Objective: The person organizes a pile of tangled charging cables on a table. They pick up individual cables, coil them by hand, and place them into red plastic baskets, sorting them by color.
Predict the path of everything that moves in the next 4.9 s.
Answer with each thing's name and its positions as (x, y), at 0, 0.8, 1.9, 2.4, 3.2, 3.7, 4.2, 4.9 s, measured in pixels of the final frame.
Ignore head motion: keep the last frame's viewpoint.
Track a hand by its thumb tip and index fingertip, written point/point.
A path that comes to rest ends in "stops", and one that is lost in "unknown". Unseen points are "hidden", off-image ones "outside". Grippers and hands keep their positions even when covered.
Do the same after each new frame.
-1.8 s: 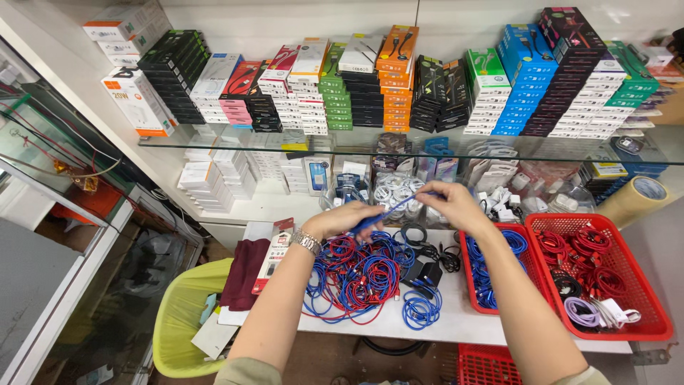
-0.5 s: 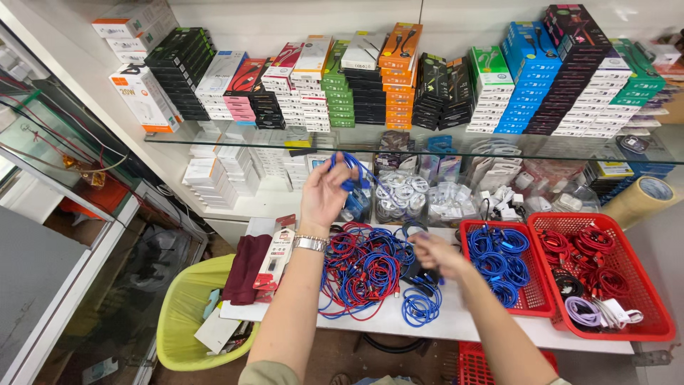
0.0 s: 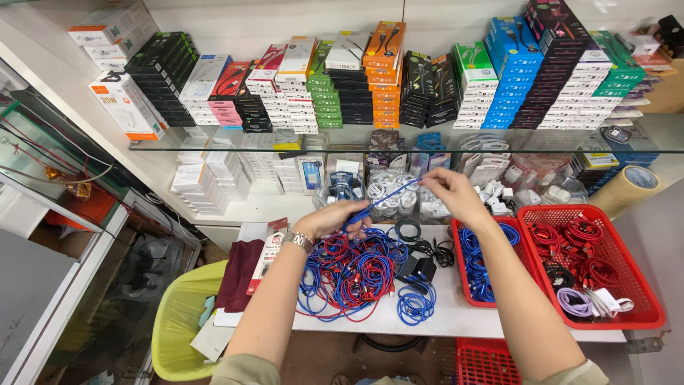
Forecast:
blue charging cable: (363, 213) (381, 203) (389, 207) (393, 211) (425, 225) (476, 237) (509, 258) (495, 253)
left hand: (366, 202)/(367, 225) (383, 201)/(383, 213) (384, 203)/(383, 201) (389, 205)/(397, 203) (427, 213)/(427, 219) (488, 234)/(478, 226) (503, 249)/(503, 243) (498, 242)/(495, 242)
right hand: (425, 184)/(423, 184) (389, 209)/(386, 207) (400, 212)/(404, 203) (402, 207)/(404, 200) (448, 227)/(438, 217) (497, 247)/(489, 242) (523, 261)/(534, 259) (500, 249)/(507, 253)

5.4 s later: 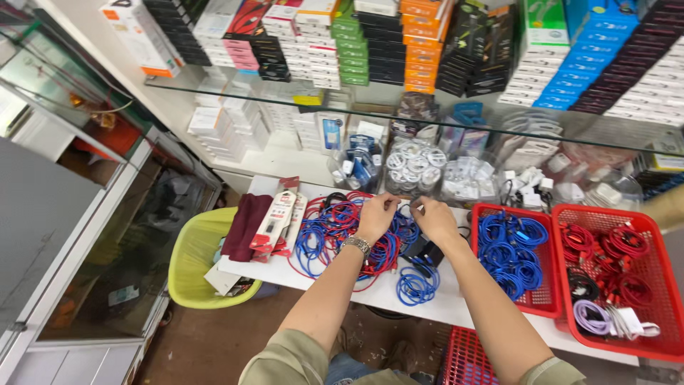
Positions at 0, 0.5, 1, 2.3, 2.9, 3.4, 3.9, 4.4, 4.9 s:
red charging cable: hidden (353, 216) (383, 197) (417, 197) (397, 181) (402, 187) (432, 202) (389, 173) (392, 178)
left hand: (396, 201)/(397, 200) (339, 207)/(343, 207) (370, 188)/(372, 183) (397, 181)/(400, 169) (344, 175)/(348, 191) (381, 203)/(370, 194) (405, 219)/(411, 224) (348, 174)/(348, 176) (377, 174)/(381, 182)
right hand: (413, 212)/(415, 207) (390, 227)/(392, 220) (415, 167)/(418, 161) (408, 166)/(402, 170) (442, 175)/(434, 176) (409, 176)/(408, 178) (438, 162)/(432, 163) (504, 190)/(493, 201) (413, 199)/(405, 200)

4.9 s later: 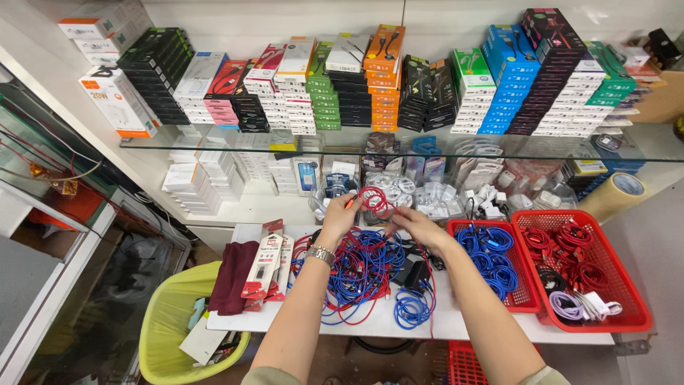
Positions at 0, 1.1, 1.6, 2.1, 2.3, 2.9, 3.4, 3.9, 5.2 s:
red charging cable: (374, 202) (409, 205) (392, 202) (384, 206) (406, 188) (377, 189) (345, 184) (378, 195) (358, 197)
left hand: (361, 200)/(364, 207) (378, 222)/(380, 217) (326, 190)/(330, 192) (359, 206)/(356, 208) (380, 222)/(374, 221) (345, 189)/(347, 202) (335, 164)/(347, 164) (365, 195)/(373, 215) (354, 182)/(364, 184)
right hand: (395, 218)/(387, 221) (427, 186)/(419, 190) (435, 214)/(431, 221) (394, 192)/(386, 192) (408, 170)/(406, 169) (395, 180)/(392, 192) (357, 238)/(353, 248) (410, 161)/(402, 168) (370, 230)/(364, 237)

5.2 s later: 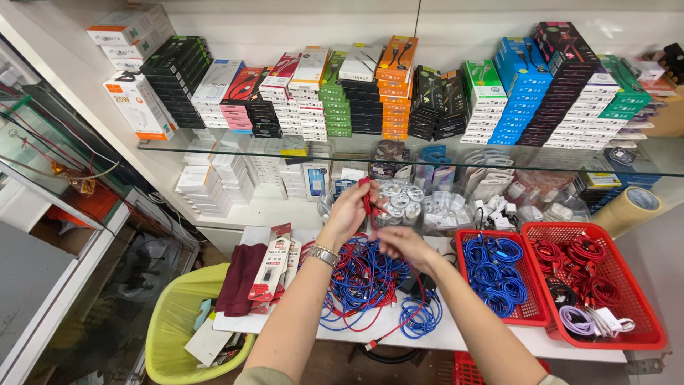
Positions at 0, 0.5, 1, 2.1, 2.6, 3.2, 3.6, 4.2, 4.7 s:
red charging cable: (368, 200) (384, 210) (388, 248) (393, 225) (391, 228) (400, 220) (417, 225) (481, 225) (560, 247)
left hand: (364, 185)/(375, 188) (372, 198)/(381, 201) (387, 234)/(384, 250) (395, 210)/(395, 217) (387, 214)/(382, 222) (407, 210)/(404, 212) (428, 215)/(424, 216) (485, 217)/(481, 211) (547, 246)/(546, 233)
right hand: (379, 234)/(372, 240) (392, 228)/(391, 232) (412, 222)/(409, 221) (401, 219)/(393, 217) (408, 224)/(401, 220) (420, 214)/(409, 215) (436, 215)/(427, 211) (502, 227)/(495, 214) (579, 255)/(580, 243)

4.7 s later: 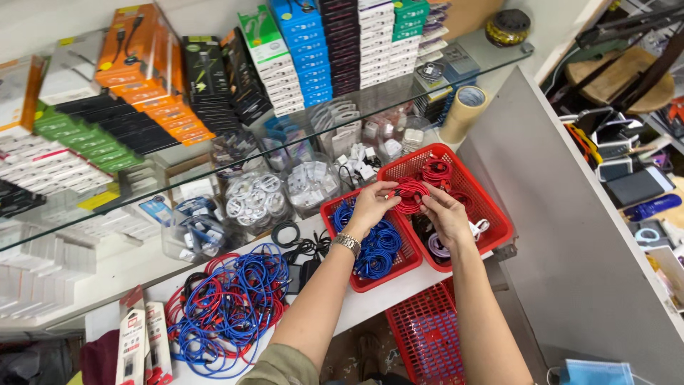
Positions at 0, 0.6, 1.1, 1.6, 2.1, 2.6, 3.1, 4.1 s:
red charging cable: (409, 196) (444, 202) (468, 196) (456, 205) stops
blue charging cable: hidden hidden hidden hidden hidden hidden (241, 314) (245, 252)
left hand: (399, 200)/(396, 185) (432, 197)/(430, 191) (452, 192)/(453, 186) (433, 192)/(436, 189) (302, 218)/(307, 214) (202, 293)/(209, 285) (210, 306)/(218, 304) (227, 292)/(239, 303)
right hand: (425, 197)/(424, 183) (458, 205)/(460, 195) (482, 196)/(489, 192) (452, 190)/(456, 180) (323, 217)/(322, 208) (257, 292)/(269, 287) (241, 309)/(243, 305) (273, 191)/(268, 193)

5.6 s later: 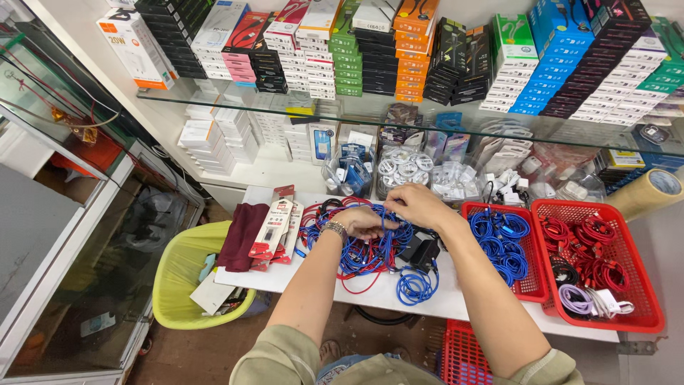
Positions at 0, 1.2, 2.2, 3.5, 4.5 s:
blue charging cable: (385, 217) (358, 185) (380, 204) (359, 163) (377, 200)
left hand: (395, 226)/(384, 233) (358, 164)/(364, 171) (381, 197)/(381, 213) (371, 159)/(373, 163) (379, 189)/(375, 206)
right hand: (385, 206)/(391, 206) (358, 235)/(353, 247) (415, 187)/(411, 185) (373, 223)/(369, 234) (399, 193)/(396, 194)

